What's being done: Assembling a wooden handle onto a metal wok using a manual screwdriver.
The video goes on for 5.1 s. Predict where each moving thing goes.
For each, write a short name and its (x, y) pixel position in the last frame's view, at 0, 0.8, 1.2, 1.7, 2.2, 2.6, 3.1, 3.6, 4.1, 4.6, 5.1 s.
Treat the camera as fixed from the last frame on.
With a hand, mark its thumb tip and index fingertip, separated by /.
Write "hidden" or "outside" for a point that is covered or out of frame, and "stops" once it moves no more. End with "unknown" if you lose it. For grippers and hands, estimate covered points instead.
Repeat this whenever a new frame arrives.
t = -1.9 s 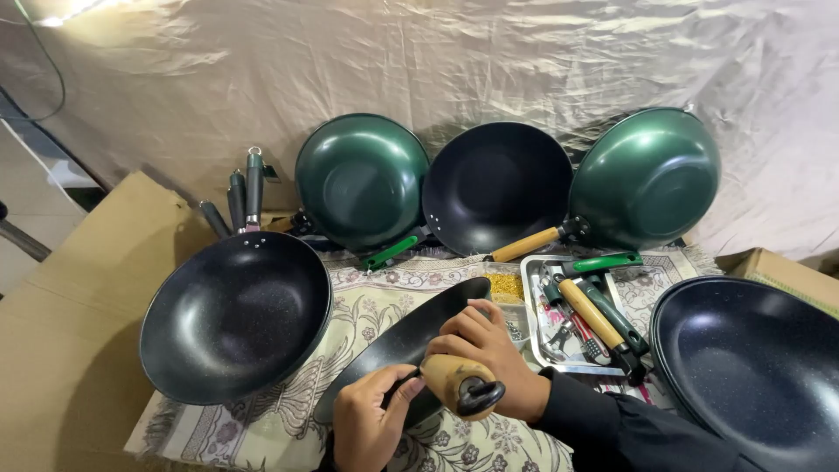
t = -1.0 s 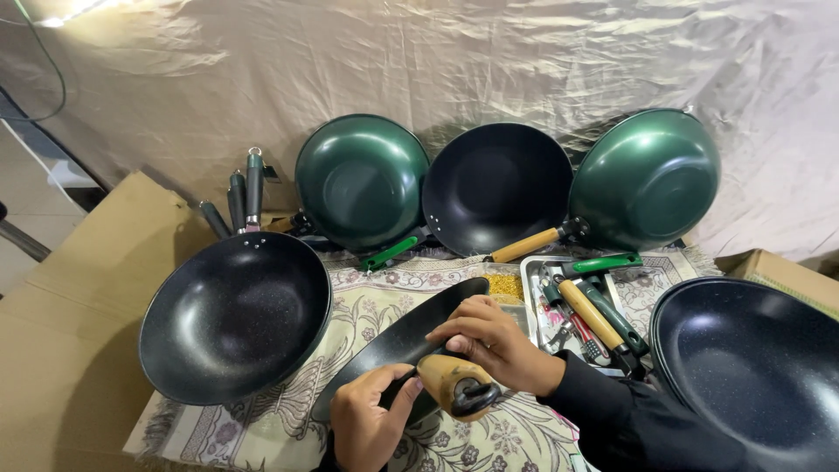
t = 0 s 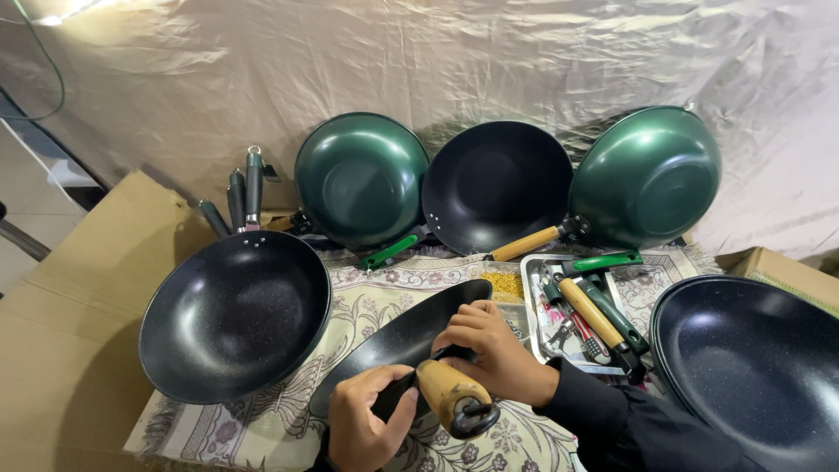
green wok with black interior: (400, 349) (413, 331) stops
wooden wok handle with hanging loop: (451, 392) (415, 373) (419, 375) (419, 375) (423, 375) (420, 375) (416, 377) (421, 380) (420, 378) (424, 381) (424, 383)
left hand: (413, 396)/(415, 377) (412, 377)/(399, 373) stops
right hand: (440, 365)/(438, 356) (441, 373)/(436, 365) (439, 386)/(435, 374) (433, 390)/(431, 373) (437, 391)/(433, 372) (445, 367)/(438, 351) (494, 299)/(492, 294) (498, 333)/(492, 327) (504, 328)/(502, 323) stops

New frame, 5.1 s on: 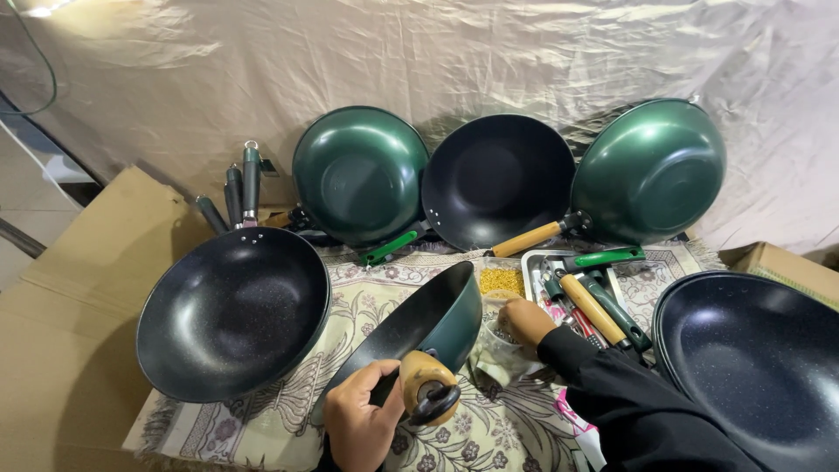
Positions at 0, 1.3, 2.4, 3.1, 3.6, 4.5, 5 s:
green wok with black interior: (414, 332) (415, 333) (416, 333) (416, 335) (413, 336) (384, 347) (385, 348)
wooden wok handle with hanging loop: (427, 384) (429, 382) (427, 382) (429, 384) (440, 385) stops
small metal screw: hidden hidden (504, 296) (510, 290) (487, 252) hidden hidden
right hand: (509, 324)/(503, 324) (507, 323)/(501, 319) (503, 298)/(503, 302) (514, 291)/(509, 287) (494, 265)/(492, 241) (443, 336)/(402, 358) (444, 331)/(400, 355)

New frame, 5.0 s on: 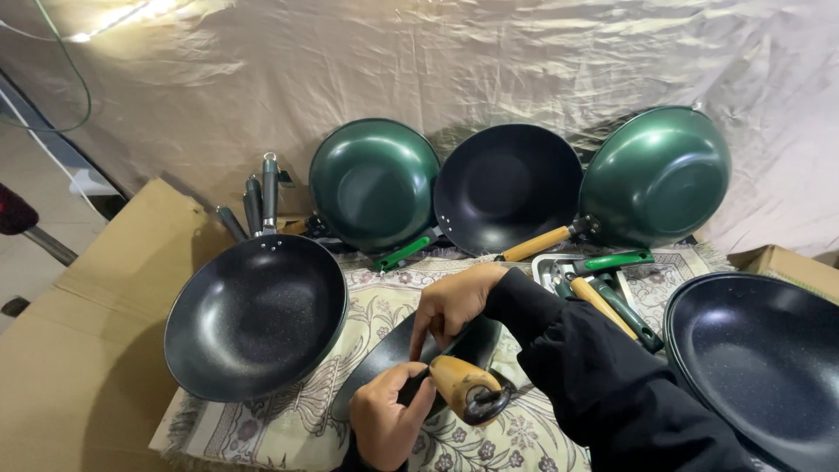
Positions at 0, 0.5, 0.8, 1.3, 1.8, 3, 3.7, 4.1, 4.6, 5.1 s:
green wok with black interior: (402, 349) (404, 355) (406, 351) (414, 343) (424, 332) (433, 320) (429, 323) stops
wooden wok handle with hanging loop: (463, 385) (464, 388) (460, 381) (455, 377) (487, 346) (488, 346) (474, 371) (453, 384) stops
left hand: (433, 382)/(426, 372) (433, 384)/(427, 373) (430, 380)/(419, 368) (431, 377)/(418, 370) (458, 359)/(442, 353) (453, 362)/(453, 342) (459, 365)/(451, 347) (448, 371)/(441, 349) stops
right hand: (459, 333)/(417, 357) (459, 331)/(414, 352) (450, 340)/(404, 342) (468, 347)/(411, 331) (473, 330)/(423, 302) (473, 339)/(430, 299) (465, 295)/(446, 257) (502, 310)/(496, 312) (514, 327)/(508, 330) (514, 328)/(512, 326)

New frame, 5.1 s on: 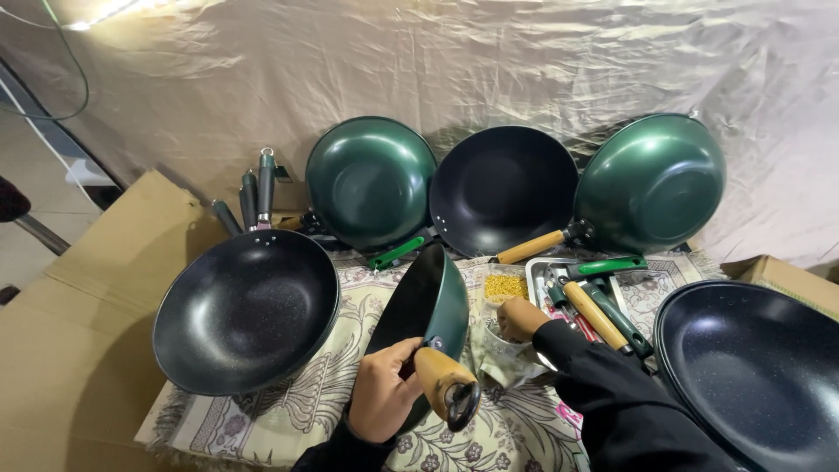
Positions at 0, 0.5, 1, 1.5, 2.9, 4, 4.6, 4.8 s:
wooden wok handle with hanging loop: (444, 383) (446, 381) (450, 384) (454, 389) (453, 403) stops
small metal nut: hidden hidden (454, 336) (439, 346) stops
right hand: (508, 331)/(507, 330) (492, 297)/(495, 292) (460, 343)/(456, 333) (450, 355)/(444, 341) (452, 360)/(443, 351) (467, 359)/(454, 353) (457, 365)/(459, 361) (454, 359)/(436, 349)

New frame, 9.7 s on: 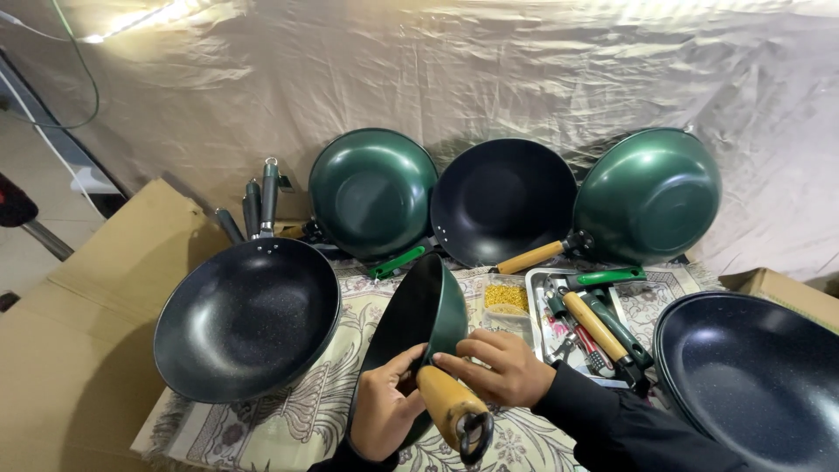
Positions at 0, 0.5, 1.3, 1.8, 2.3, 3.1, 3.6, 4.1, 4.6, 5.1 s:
wooden wok handle with hanging loop: (451, 405) (451, 403) (453, 406) (453, 404) (449, 398) (459, 395) (446, 394) (444, 391) (471, 402) (491, 376)
left hand: (439, 386)/(432, 349) (441, 384)/(432, 348) (441, 385)/(434, 350) (442, 385)/(433, 349) (441, 384)/(432, 346) (442, 381)/(434, 343) (435, 379)/(426, 341) (436, 376)/(423, 339) (445, 385)/(422, 319) (431, 396)/(416, 321)
right hand: (454, 376)/(436, 353) (445, 365)/(447, 353) (452, 377)/(435, 358) (446, 371)/(439, 352) (453, 370)/(435, 353) (449, 368)/(441, 349) (452, 381)/(441, 359) (447, 392)/(440, 361) (443, 382)/(425, 345) (448, 374)/(440, 344)

